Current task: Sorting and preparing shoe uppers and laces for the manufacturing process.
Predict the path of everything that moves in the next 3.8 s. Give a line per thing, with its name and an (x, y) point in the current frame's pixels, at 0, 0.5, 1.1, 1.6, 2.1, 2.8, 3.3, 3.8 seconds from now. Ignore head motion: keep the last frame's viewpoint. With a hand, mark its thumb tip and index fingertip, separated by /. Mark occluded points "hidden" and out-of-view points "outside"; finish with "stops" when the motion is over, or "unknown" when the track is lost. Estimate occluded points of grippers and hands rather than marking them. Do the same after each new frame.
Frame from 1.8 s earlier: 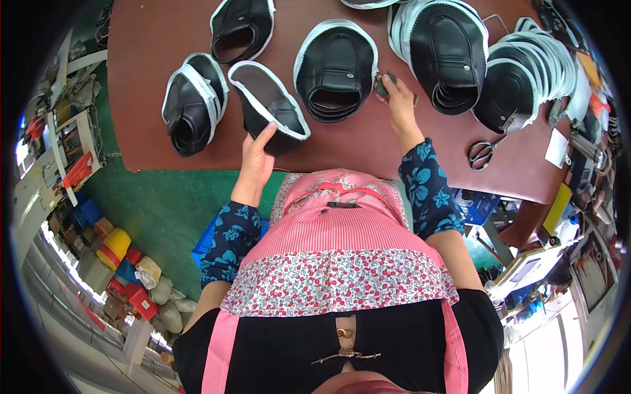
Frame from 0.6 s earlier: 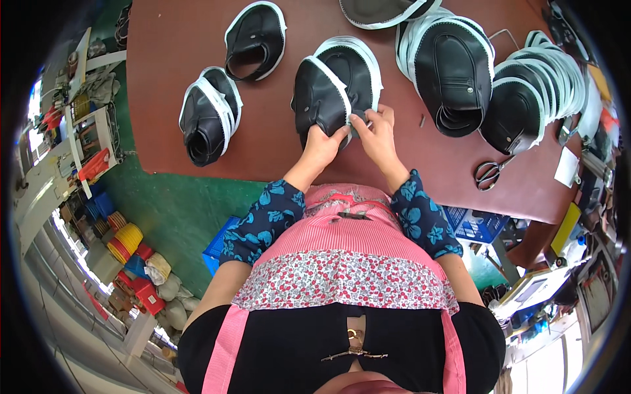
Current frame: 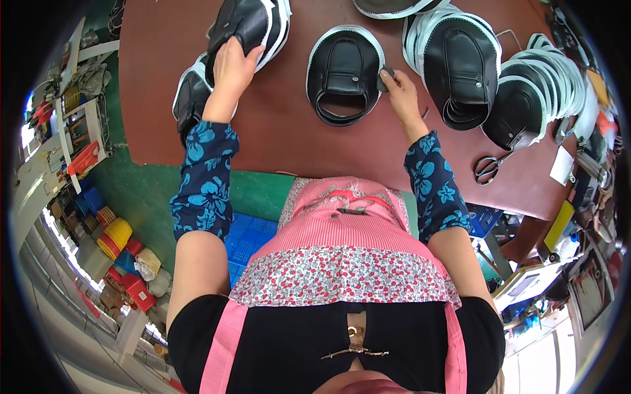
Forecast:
small dark gray rubber block: (385, 80) (378, 88) (397, 96) (395, 98) (428, 156) (440, 152) (433, 148) hidden
small stack of black shoe uppers: (345, 75) (335, 82) (350, 76) (240, 22) (254, 25) stops
nested stack of black shoe uppers: (457, 67) (457, 67) (457, 67) (457, 67) (463, 59) (403, 119) stops
black shoe upper with white edging: hidden hidden hidden hidden hidden hidden (344, 182) (365, 156)
left hand: (263, 48)/(242, 48) (350, 124)/(335, 121) (362, 127)/(353, 126) (248, 52)/(238, 46) (473, 133)/(473, 102) (405, 188)/(390, 160) (363, 211)/(359, 184) (389, 149)/(387, 140)
right hand: (381, 71)/(382, 75) (381, 78)/(377, 83) (400, 88)/(396, 95) (400, 93)/(395, 99) (432, 145)/(426, 148) (443, 146)/(436, 146) (432, 142)/(427, 146) (413, 142)/(415, 149)

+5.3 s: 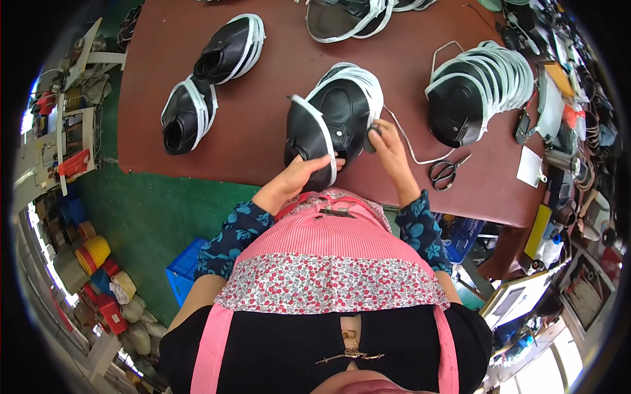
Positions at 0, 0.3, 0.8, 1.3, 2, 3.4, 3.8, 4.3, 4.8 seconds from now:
small dark gray rubber block: (373, 138) (347, 130) (379, 140) (378, 132) (379, 124) (385, 150) stops
black-handled scissors: (448, 171) (448, 171) (448, 171) (448, 171) (448, 171) (447, 165) (446, 165) (381, 174) (376, 167)
black shoe upper with white edging: (311, 141) (308, 145) (190, 54) (211, 60) stops
black shoe upper with white edging: hidden hidden (334, 120) (334, 120) (289, 147) (346, 120) (342, 125) (346, 137) (332, 142)
left hand: (330, 157)/(336, 150) (337, 187)/(334, 169) (211, 86)/(201, 80) (327, 154)/(327, 157) (298, 171)/(299, 158) (352, 161)/(352, 155) (335, 149)/(332, 149) (332, 143)/(330, 144) (333, 165)/(325, 147)
right hand: (371, 134)/(370, 131) (345, 123)/(345, 130) (379, 130)/(372, 133) (377, 129)/(372, 128) (383, 117)/(374, 117) (438, 161)/(450, 168) (443, 168)/(447, 178) (386, 191)/(401, 174) (383, 184)/(394, 168)

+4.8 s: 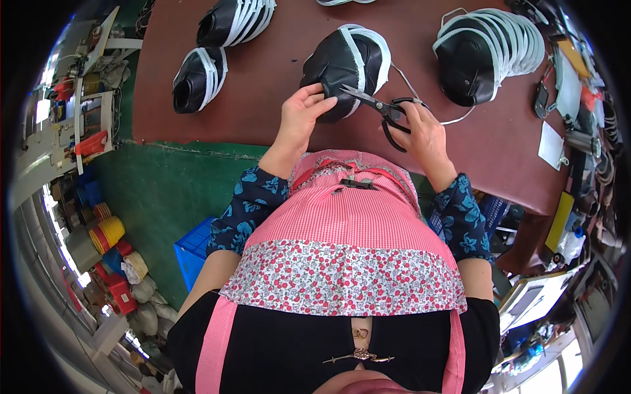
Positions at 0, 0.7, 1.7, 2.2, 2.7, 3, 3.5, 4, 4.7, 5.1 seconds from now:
small dark gray rubber block: (397, 105) (397, 105) (395, 111) (398, 114) (384, 72) (313, 72) (321, 72) (309, 52) (340, 64) (400, 96)
black-handled scissors: (383, 109) (376, 115) (466, 150) stops
black shoe upper with white edging: (333, 76) (336, 76) (274, 89) (251, 88) (243, 80) stops
black shoe upper with white edging: hidden hidden (348, 72) (348, 72) (341, 67) (349, 64) (352, 67) (347, 66) (340, 60) (331, 59)
left hand: (334, 99)/(327, 84) (349, 104)/(341, 85) (274, 87)/(275, 84) (273, 110)/(259, 104) (355, 101)/(345, 88) (365, 89)/(364, 79) (372, 86)/(361, 90) (371, 86)/(359, 93) (363, 85)/(358, 81) (341, 80)/(333, 92)
right hand: (390, 125)/(401, 107) (380, 131)/(395, 119) (397, 93)/(396, 89) (394, 102)/(407, 100) (378, 74)/(385, 72) (312, 71)/(317, 63) (311, 70)/(325, 65) (305, 55)/(317, 52) (334, 60)/(351, 64) (394, 87)/(401, 99)

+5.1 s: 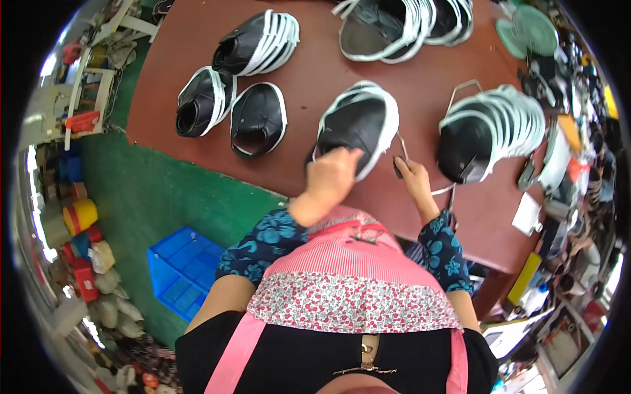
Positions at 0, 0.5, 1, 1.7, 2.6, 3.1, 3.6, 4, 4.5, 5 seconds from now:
small dark gray rubber block: (399, 167) (389, 181) (389, 187) (388, 155) (380, 153) (372, 150) (372, 164) (383, 160) (394, 148) (393, 153)
black shoe upper with white edging: (352, 135) (264, 111) (268, 123) hidden hidden hidden hidden hidden hidden hidden
black shoe upper with white edging: hidden (356, 131) (348, 129) (258, 116) stops
black shoe upper with white edging: hidden hidden hidden (355, 129) (335, 136) (336, 123) (333, 123) (333, 122) (321, 139) (296, 140)
left hand: (357, 157)/(346, 165) (266, 134)/(254, 134) (344, 162)/(342, 155) (264, 143)/(253, 132) (348, 160)/(350, 149) (362, 134)/(360, 132) (362, 134)/(359, 131) (360, 134)/(357, 131) (342, 177)/(332, 167) (291, 161)/(294, 151)
right hand: (397, 161)/(400, 171) (390, 175)/(387, 187) (391, 181)/(386, 191) (391, 150)/(382, 151) (383, 145)/(376, 152) (375, 145)/(367, 156) (373, 155)/(369, 167) (378, 154)/(379, 165) (396, 142)/(388, 148) (399, 147)/(391, 147)

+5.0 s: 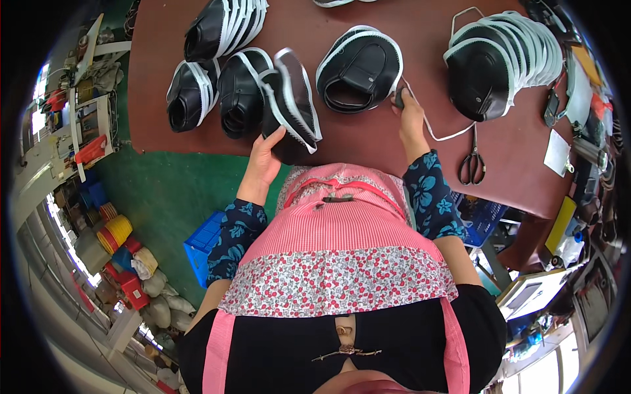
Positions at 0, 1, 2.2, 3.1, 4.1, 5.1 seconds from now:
small dark gray rubber block: (399, 98) (403, 94) (390, 115) (387, 128) (281, 76) (264, 99)
nested stack of black shoe uppers: (359, 69) (359, 69) (359, 69) (182, 19) (210, 28) (210, 28)
black shoe upper with white edging: (289, 104) (337, 87) (216, 17) hidden hidden hidden
left hand: (284, 128)/(287, 116) (345, 128)/(333, 110) (228, 28)/(210, 21) (211, 54)/(203, 44) (263, 122)/(248, 117) (233, 102)/(245, 103)
right hand: (405, 90)/(396, 91) (408, 83)/(396, 85) (395, 107)/(387, 109) (387, 121)/(389, 123) (282, 72)/(281, 81) (261, 97)/(273, 97)

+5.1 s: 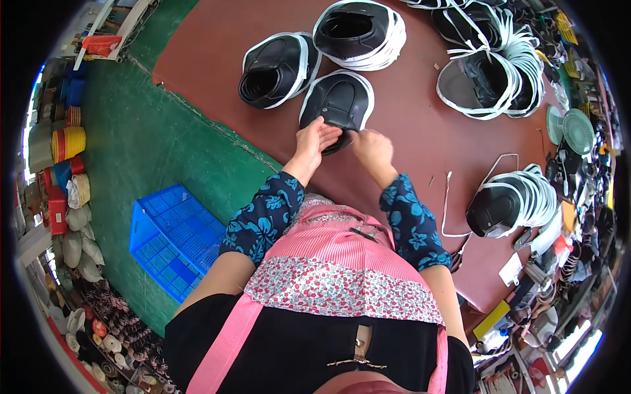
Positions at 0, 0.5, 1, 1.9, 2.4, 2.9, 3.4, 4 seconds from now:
small dark gray rubber block: (351, 135) (352, 130) (392, 171) (508, 238) (526, 224) (458, 230) (442, 226) (418, 211)
large stack of black shoe uppers: (509, 203) (509, 203) (509, 203) (509, 203) (514, 208) (439, 199) stops
left hand: (320, 116)/(328, 125) (320, 115)/(329, 124) (324, 118)/(332, 125) (471, 246)/(480, 224) (496, 230)/(496, 214) (426, 239)/(418, 233) (422, 236)/(419, 233) (431, 231)/(440, 221)
right hand: (352, 132)/(359, 138) (347, 126)/(354, 134) (386, 168)/(390, 174) (512, 239)/(510, 233) (528, 221)/(523, 216) (460, 226)/(457, 227) (442, 221)/(444, 227) (416, 211)/(425, 208)

